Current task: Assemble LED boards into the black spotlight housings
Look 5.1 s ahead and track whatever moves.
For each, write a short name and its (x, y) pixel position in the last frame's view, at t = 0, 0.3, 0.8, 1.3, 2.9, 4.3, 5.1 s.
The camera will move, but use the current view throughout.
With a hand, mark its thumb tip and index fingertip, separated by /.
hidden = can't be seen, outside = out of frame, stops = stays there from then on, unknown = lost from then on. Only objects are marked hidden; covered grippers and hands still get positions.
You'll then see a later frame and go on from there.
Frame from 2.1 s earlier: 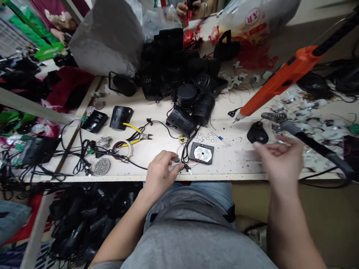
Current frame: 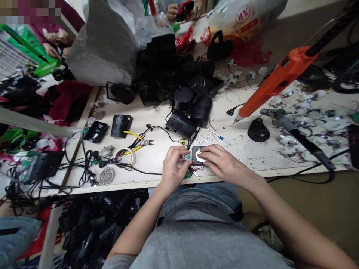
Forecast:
orange electric screwdriver: (275, 82) (275, 82) (275, 82) (275, 82) (254, 102) (237, 181) (243, 143)
white hexagonal LED board: (200, 155) (202, 153) (204, 154) (208, 155) (202, 156) stops
small round grey metal motor: (188, 157) (192, 161) (193, 156) hidden (202, 154) stops
left hand: (191, 159)/(190, 154) (195, 163)/(193, 157) (196, 158)/(195, 152) (201, 156)/(212, 153) (108, 176)/(107, 178) (196, 174)/(197, 176) (203, 174)/(210, 171)
right hand: (206, 160)/(195, 158) (204, 158)/(198, 150) (204, 160)/(205, 155) (204, 160)/(206, 144) (232, 107)/(277, 80) (250, 193)/(225, 188) unknown

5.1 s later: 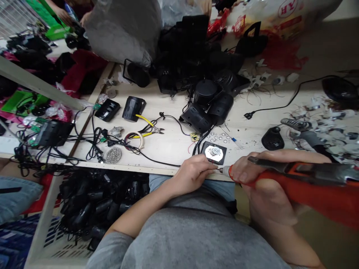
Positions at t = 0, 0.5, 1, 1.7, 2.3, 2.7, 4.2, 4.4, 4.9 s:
orange electric screwdriver: (313, 146) (322, 123) (310, 139) (296, 139) (291, 141) hidden (252, 131) (258, 131) (313, 154)
left hand: (214, 170)/(221, 169) (211, 154)/(205, 157) (218, 154)/(216, 158) (220, 153)/(217, 155) (221, 153)/(217, 155) (217, 148)/(212, 152) (211, 157)/(213, 147) (211, 157)/(212, 145) (218, 155)/(218, 145)

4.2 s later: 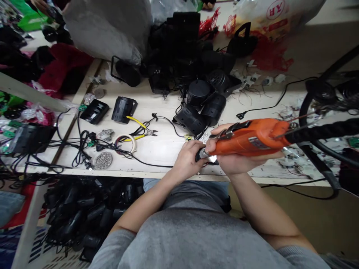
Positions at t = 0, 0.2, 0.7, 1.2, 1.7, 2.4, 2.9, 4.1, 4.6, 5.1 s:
orange electric screwdriver: (247, 139) (248, 139) (295, 158) (270, 153) (270, 149) (268, 150) (327, 160) (266, 153) (268, 155) (273, 154)
white hexagonal LED board: (210, 157) (210, 157) (210, 154) (213, 154) (212, 153) (211, 154) (191, 142) (186, 154) stops
left hand: (206, 159)/(207, 148) (206, 159)/(206, 147) (212, 156)/(212, 146) (209, 154)/(209, 155) (208, 156)/(209, 156) (206, 156)/(209, 157) (191, 141)/(191, 133) (185, 155)/(187, 145) stops
right hand: (284, 159)/(213, 134) (311, 158)/(219, 130) (357, 183)/(254, 143) (335, 178)/(242, 150) (307, 173)/(237, 142) (315, 177)/(236, 144) outside/(283, 131) (309, 177)/(240, 142) (312, 179)/(242, 142) (316, 175)/(252, 140)

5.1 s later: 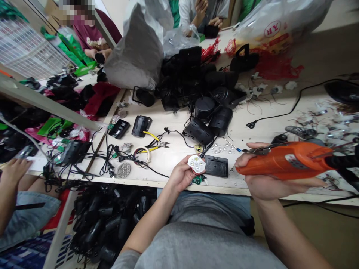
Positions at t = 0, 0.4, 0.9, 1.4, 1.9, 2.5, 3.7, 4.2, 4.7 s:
orange electric screwdriver: (282, 162) (282, 162) (287, 164) (290, 167) (301, 173) (308, 170) (283, 158) (276, 155) (296, 154)
white hexagonal LED board: (196, 164) (197, 164) (197, 164) (198, 165) (223, 168) (221, 164) (218, 163) stops
left hand: (195, 164)/(197, 156) (196, 164)/(197, 156) (195, 164)/(197, 156) (197, 165)/(198, 157) (223, 167)/(226, 164) (220, 164)/(220, 159) (225, 172)/(222, 160) (224, 164)/(222, 160) (219, 164)/(218, 155)
right hand: (330, 184)/(259, 148) (326, 180)/(255, 147) (343, 192)/(257, 152) (346, 199)/(257, 155) outside/(261, 156) outside/(265, 151) (328, 182)/(246, 145) (308, 178)/(240, 146) (345, 180)/(256, 137)

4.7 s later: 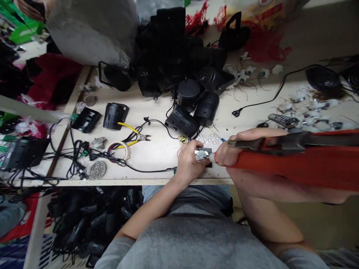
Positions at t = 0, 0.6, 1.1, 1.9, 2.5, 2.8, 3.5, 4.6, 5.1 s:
orange electric screwdriver: (294, 159) (236, 144) (216, 142) (221, 136) (256, 144) (252, 144) (288, 166) hidden hidden
left hand: (203, 157)/(202, 148) (200, 159)/(200, 150) (202, 158)/(204, 147) (206, 159)/(202, 148) (208, 161)/(203, 151) (208, 161)/(203, 151) (204, 161)/(202, 147) (201, 161)/(198, 149) (182, 153)/(177, 157)
right hand: (356, 198)/(246, 135) (265, 166)/(206, 140) (253, 154)/(191, 147) (284, 146)/(196, 150) (322, 161)/(211, 140) (323, 155)/(215, 150) outside/(242, 153) unknown

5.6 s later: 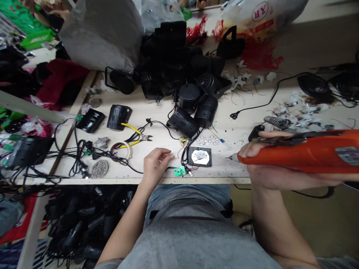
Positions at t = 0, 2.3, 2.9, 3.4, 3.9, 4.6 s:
orange electric screwdriver: (306, 153) hidden (229, 135) (214, 131) (237, 129) (255, 135)
left hand: (173, 153)/(170, 152) (205, 163)/(197, 144) (204, 159)/(200, 150) (204, 160)/(199, 151) (205, 160)/(200, 149) (207, 160)/(203, 150)

